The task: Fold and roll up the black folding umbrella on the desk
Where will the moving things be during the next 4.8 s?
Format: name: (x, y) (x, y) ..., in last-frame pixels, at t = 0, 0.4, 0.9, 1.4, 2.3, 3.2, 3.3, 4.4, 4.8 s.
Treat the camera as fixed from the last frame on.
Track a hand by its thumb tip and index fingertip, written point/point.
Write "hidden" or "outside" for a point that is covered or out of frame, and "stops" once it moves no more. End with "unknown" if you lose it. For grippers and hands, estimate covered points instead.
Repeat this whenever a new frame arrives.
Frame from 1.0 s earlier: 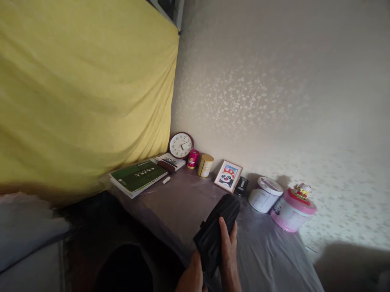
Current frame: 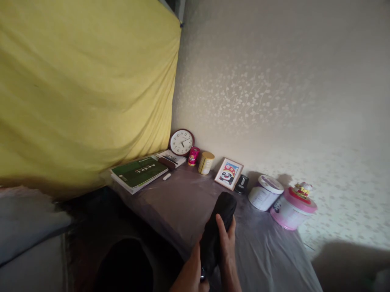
black folding umbrella: (216, 233) (214, 233) (213, 236) (211, 237) (210, 236) (202, 231) (202, 231) (200, 236) (200, 238)
left hand: (206, 283)/(205, 232) (211, 285)/(210, 236) (205, 284)/(203, 230) (204, 285)/(204, 230) (203, 273)/(193, 227) (191, 258)/(200, 228) (191, 258)/(201, 229) (185, 268)/(193, 236) (180, 271)/(193, 234)

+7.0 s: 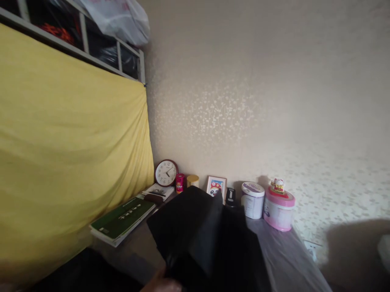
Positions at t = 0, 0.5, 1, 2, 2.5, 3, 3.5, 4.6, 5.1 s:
black folding umbrella: hidden hidden (224, 270) (223, 271) (230, 275) (229, 278) (225, 278) (231, 279) (231, 279)

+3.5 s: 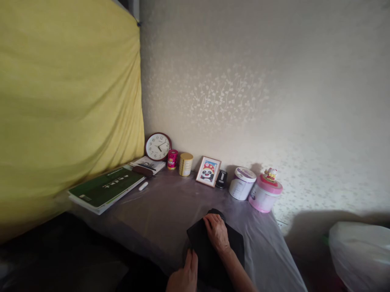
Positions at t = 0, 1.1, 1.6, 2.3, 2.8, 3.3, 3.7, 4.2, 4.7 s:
left hand: (186, 281)/(197, 252) (191, 276)/(201, 244) (188, 288)/(201, 245) (189, 290)/(201, 244) (190, 281)/(194, 248) (192, 284)/(204, 247) (188, 272)/(202, 245) (189, 285)/(201, 245) (189, 283)/(202, 244)
right hand: (206, 218)/(204, 221) (233, 221)/(230, 219) (240, 250)/(243, 246) (213, 224)/(213, 220) (200, 225)/(199, 224) (198, 236)/(192, 238) (205, 223)/(199, 226) (229, 220)/(228, 216) (240, 246)/(239, 246)

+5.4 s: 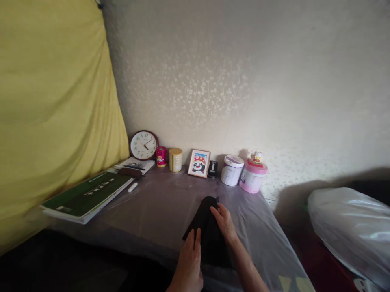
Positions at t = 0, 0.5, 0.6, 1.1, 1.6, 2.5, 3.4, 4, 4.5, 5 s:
left hand: (192, 272)/(199, 232) (192, 267)/(196, 232) (191, 266)/(194, 234) (199, 259)/(201, 232) (193, 265)/(199, 230) (192, 264)/(197, 228) (191, 258)/(194, 225) (191, 261)/(194, 224) (190, 265)/(193, 227) unknown
right hand: (211, 207)/(210, 205) (200, 208)/(199, 207) (200, 208)/(198, 210) (197, 214)/(193, 220) (199, 213)/(193, 215) (236, 214)/(232, 215) (228, 210)/(226, 217) (230, 210)/(227, 216) (212, 197)/(210, 200) (202, 201)/(200, 204)

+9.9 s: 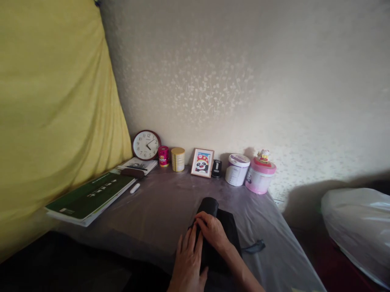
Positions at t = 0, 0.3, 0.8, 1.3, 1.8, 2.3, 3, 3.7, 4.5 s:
left hand: (203, 269)/(203, 232) (200, 261)/(197, 241) (196, 267)/(199, 233) (192, 274)/(196, 233) (193, 271)/(197, 233) (194, 274)/(197, 232) (192, 272)/(193, 233) (194, 268)/(200, 234) (188, 272)/(196, 232)
right hand: (199, 218)/(194, 219) (198, 220)/(193, 220) (198, 218)/(193, 222) (207, 200)/(203, 199) (237, 221)/(235, 221) (223, 218)/(220, 218) (199, 214)/(198, 211) (195, 220)/(191, 221) (207, 199)/(204, 198)

